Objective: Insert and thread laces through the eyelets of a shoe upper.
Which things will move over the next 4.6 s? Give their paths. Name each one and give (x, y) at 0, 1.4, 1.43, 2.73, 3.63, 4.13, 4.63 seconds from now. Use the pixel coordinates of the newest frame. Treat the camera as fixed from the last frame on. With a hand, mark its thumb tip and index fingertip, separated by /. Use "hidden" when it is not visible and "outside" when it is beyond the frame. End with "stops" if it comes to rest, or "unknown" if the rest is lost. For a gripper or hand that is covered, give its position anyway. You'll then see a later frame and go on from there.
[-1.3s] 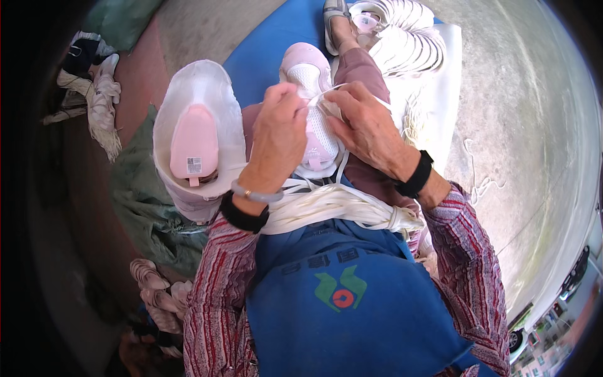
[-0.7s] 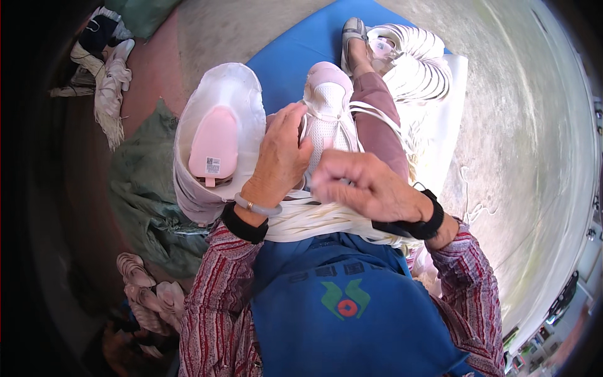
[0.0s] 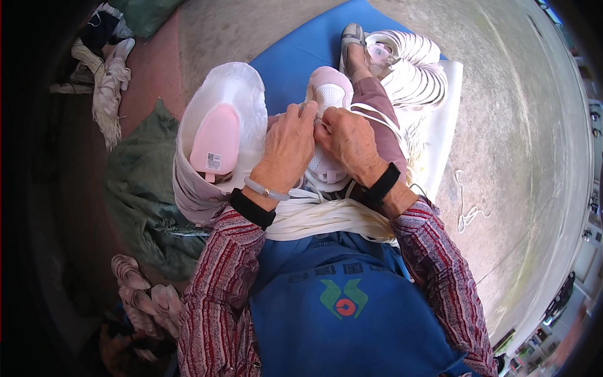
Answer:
flat white shoelace: (352, 110) (324, 131) (328, 131) (340, 147) (323, 122) (319, 125) (325, 133)
left hand: (306, 130)/(314, 103) (301, 129)/(297, 114) (304, 138)/(299, 129) (336, 142)/(340, 163) (297, 154)/(303, 154) (198, 126)/(229, 134) (172, 110)/(194, 131)
right hand: (321, 126)/(327, 125) (345, 205)/(360, 210) (348, 229)/(362, 230) (329, 238)/(323, 238) (350, 127)/(352, 121) (408, 162)/(397, 174) (348, 201)/(339, 194)

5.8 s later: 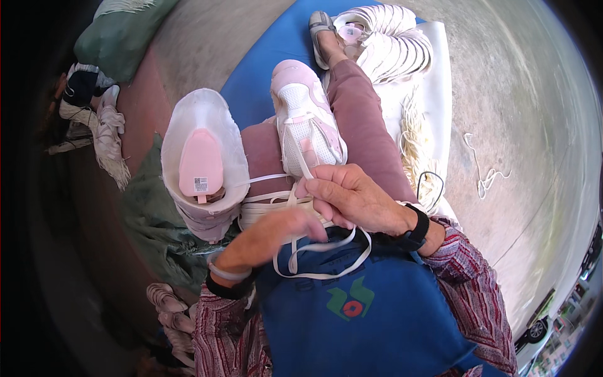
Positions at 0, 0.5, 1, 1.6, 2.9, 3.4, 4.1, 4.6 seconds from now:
flat white shoelace: (303, 160) (304, 132) (297, 127) (287, 134) (300, 128) (304, 127) stops
left hand: (308, 222)/(321, 235) (284, 169)/(295, 173) (126, 263)/(131, 263) (174, 239)/(173, 218) (262, 137)/(264, 129) (271, 152)/(271, 152) (271, 136)/(274, 135) (269, 130)/(274, 131)
right hand: (309, 183)/(298, 199) (358, 147)/(346, 159) (409, 105)/(403, 113) (421, 95)/(407, 99) (368, 156)/(366, 154) (360, 153)/(359, 147) (344, 129)/(343, 126) (334, 119)/(336, 118)

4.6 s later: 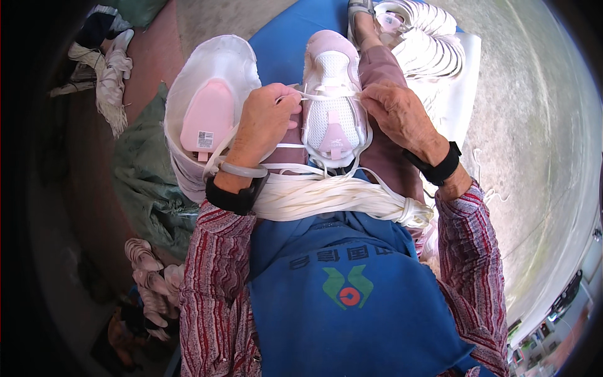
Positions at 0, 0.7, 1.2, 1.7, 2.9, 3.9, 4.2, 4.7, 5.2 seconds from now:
flat white shoelace: (332, 96) (331, 95) (330, 94) (334, 86) (350, 86) (345, 84) (324, 96) (329, 120) (349, 129)
left hand: (294, 95)/(298, 98) (300, 93)/(302, 95) (308, 109)/(300, 89) (306, 106)/(307, 80) (315, 114)/(308, 81) (303, 107)/(301, 87) (303, 107)/(298, 93) (339, 119)/(355, 132) (382, 260)/(372, 254)
right hand: (366, 100)/(368, 100) (363, 98)/(363, 103) (355, 101)/(361, 98) (358, 108)/(362, 98) (317, 112)/(313, 100) (318, 107)/(320, 99) (349, 118)/(350, 114) (352, 303)/(343, 298) (368, 162)/(356, 174)

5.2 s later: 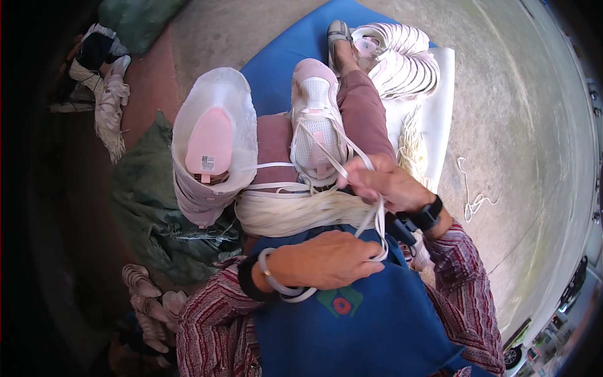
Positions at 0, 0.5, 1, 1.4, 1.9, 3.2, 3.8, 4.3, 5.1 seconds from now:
flat white shoelace: (332, 146) (328, 131) (329, 133) (324, 130) (326, 129) (317, 114) (319, 124) (314, 118) (316, 128)
left hand: (370, 264)/(361, 259) (306, 122)/(303, 117) (295, 123)/(293, 124) (292, 123)/(294, 127) (297, 127)/(295, 130) (299, 149)/(304, 120) (302, 162)/(301, 155) (302, 145)/(302, 122) (331, 184)/(322, 186)
right hand: (350, 174)/(341, 185) (345, 183)/(338, 197) (372, 186)/(365, 198) (324, 217)/(320, 214) (360, 200)/(356, 202) (331, 125)/(336, 118) (337, 137)/(331, 121) (330, 129)/(325, 115) (342, 142)/(342, 132)

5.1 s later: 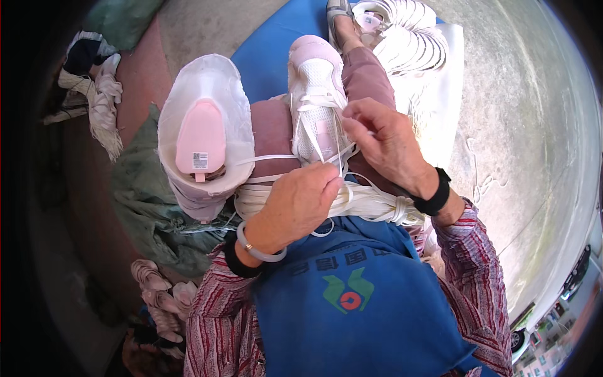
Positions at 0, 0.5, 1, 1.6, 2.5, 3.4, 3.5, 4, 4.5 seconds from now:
flat white shoelace: (318, 115) (312, 99) (313, 100) (321, 99) (325, 125) (323, 120) (322, 120) (328, 117) (316, 123)
left hand: (338, 177)/(327, 179) (310, 103)/(298, 106) (305, 102)/(294, 108) (308, 105)/(298, 111) (348, 217)/(335, 222) (323, 147)/(315, 133) (316, 146)/(309, 134) (249, 154)/(264, 167) (248, 200)/(264, 223)
right hand: (348, 129)/(348, 118) (327, 109)/(328, 98) (334, 116)/(323, 102) (346, 122)/(341, 105) (329, 145)/(310, 143) (307, 198)/(306, 198) (314, 197)/(311, 194) (401, 139)/(390, 137) (345, 193)/(338, 196)

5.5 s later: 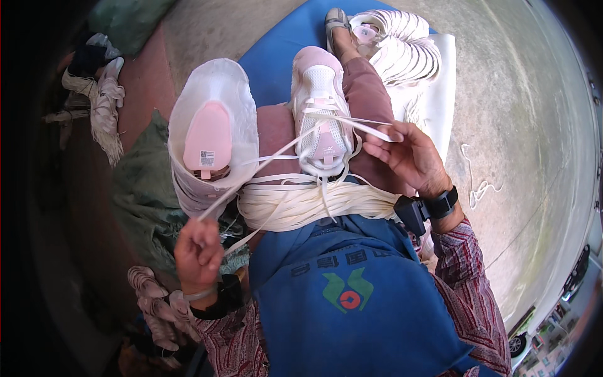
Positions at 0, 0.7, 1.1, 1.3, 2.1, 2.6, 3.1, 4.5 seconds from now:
left hand: (196, 224)/(204, 243) (87, 235)/(90, 211) (287, 138)/(287, 130) (290, 133)/(288, 136) (285, 142)/(284, 141) (281, 131)/(278, 131) (285, 127)/(286, 131) (289, 120)/(292, 123)
right hand: (393, 121)/(386, 130) (408, 116)/(409, 120) (351, 126)/(353, 120) (368, 121)/(365, 123) (374, 130)/(374, 125) (365, 146)/(365, 141) (361, 126)/(360, 123) (355, 116)/(355, 114)

